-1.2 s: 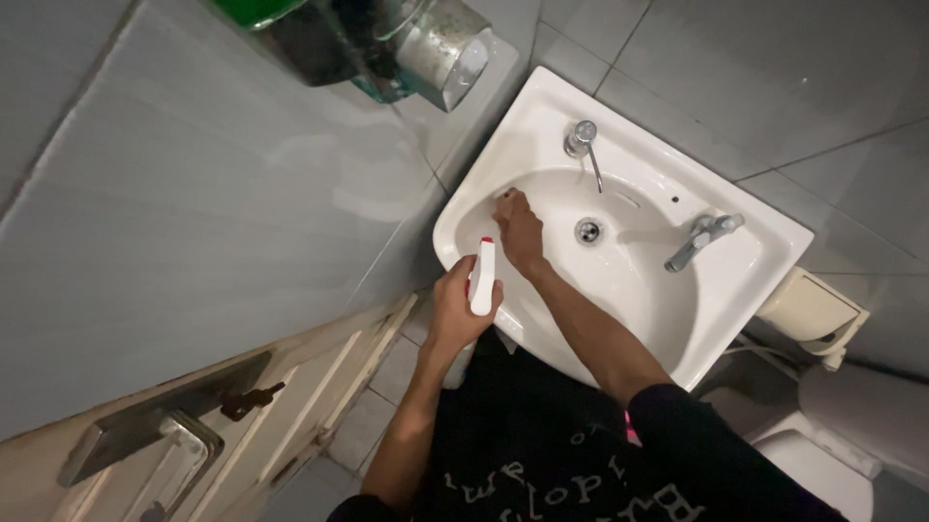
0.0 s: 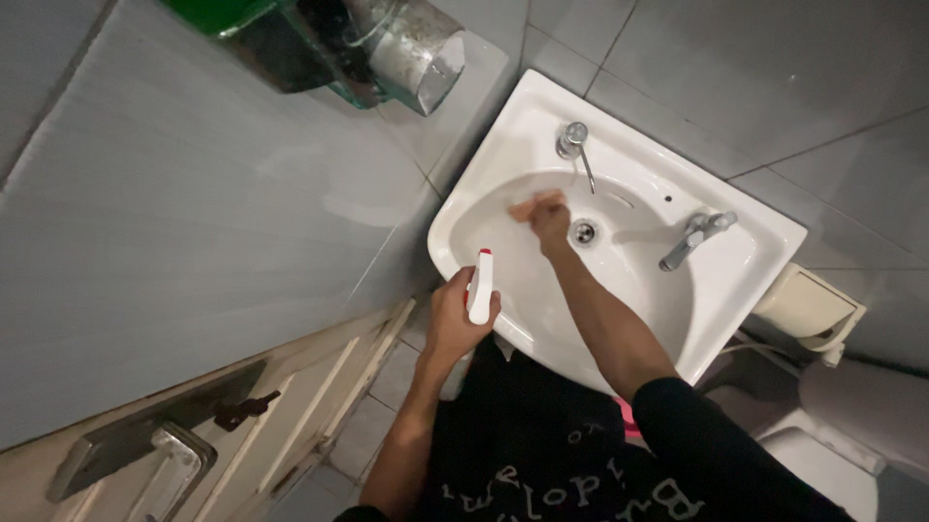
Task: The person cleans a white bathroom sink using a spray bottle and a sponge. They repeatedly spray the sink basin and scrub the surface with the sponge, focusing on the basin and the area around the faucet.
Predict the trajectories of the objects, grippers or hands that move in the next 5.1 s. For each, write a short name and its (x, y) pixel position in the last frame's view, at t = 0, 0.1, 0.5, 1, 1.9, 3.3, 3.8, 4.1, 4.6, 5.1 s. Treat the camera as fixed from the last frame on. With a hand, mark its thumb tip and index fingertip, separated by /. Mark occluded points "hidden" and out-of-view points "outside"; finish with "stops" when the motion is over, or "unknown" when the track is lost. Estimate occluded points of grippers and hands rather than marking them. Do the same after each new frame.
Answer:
white spray bottle with red nozzle: (480, 290) (483, 290) (478, 290) (480, 289) (482, 286) (481, 291) (484, 291) (491, 291) (502, 288) (503, 297)
orange sponge: (534, 206) (509, 212) (551, 206) (493, 221) (529, 188) (569, 177) (510, 179) (554, 187) (560, 233) (567, 256)
left hand: (497, 292)/(482, 268) (499, 293)/(485, 269) (496, 292)/(481, 267) (498, 291)/(485, 269) (499, 288)/(485, 267) (497, 296)/(484, 272) (498, 297)/(485, 275) (503, 298)/(488, 283) (509, 294)/(495, 289) (511, 305)/(496, 296)
right hand: (536, 191)/(533, 192) (511, 207)/(510, 210) (558, 188)/(556, 193) (505, 200)/(495, 208) (523, 189)/(527, 186) (559, 179)/(587, 170) (503, 189)/(514, 175) (539, 190)/(567, 178) (552, 234)/(573, 219) (558, 255)/(579, 241)

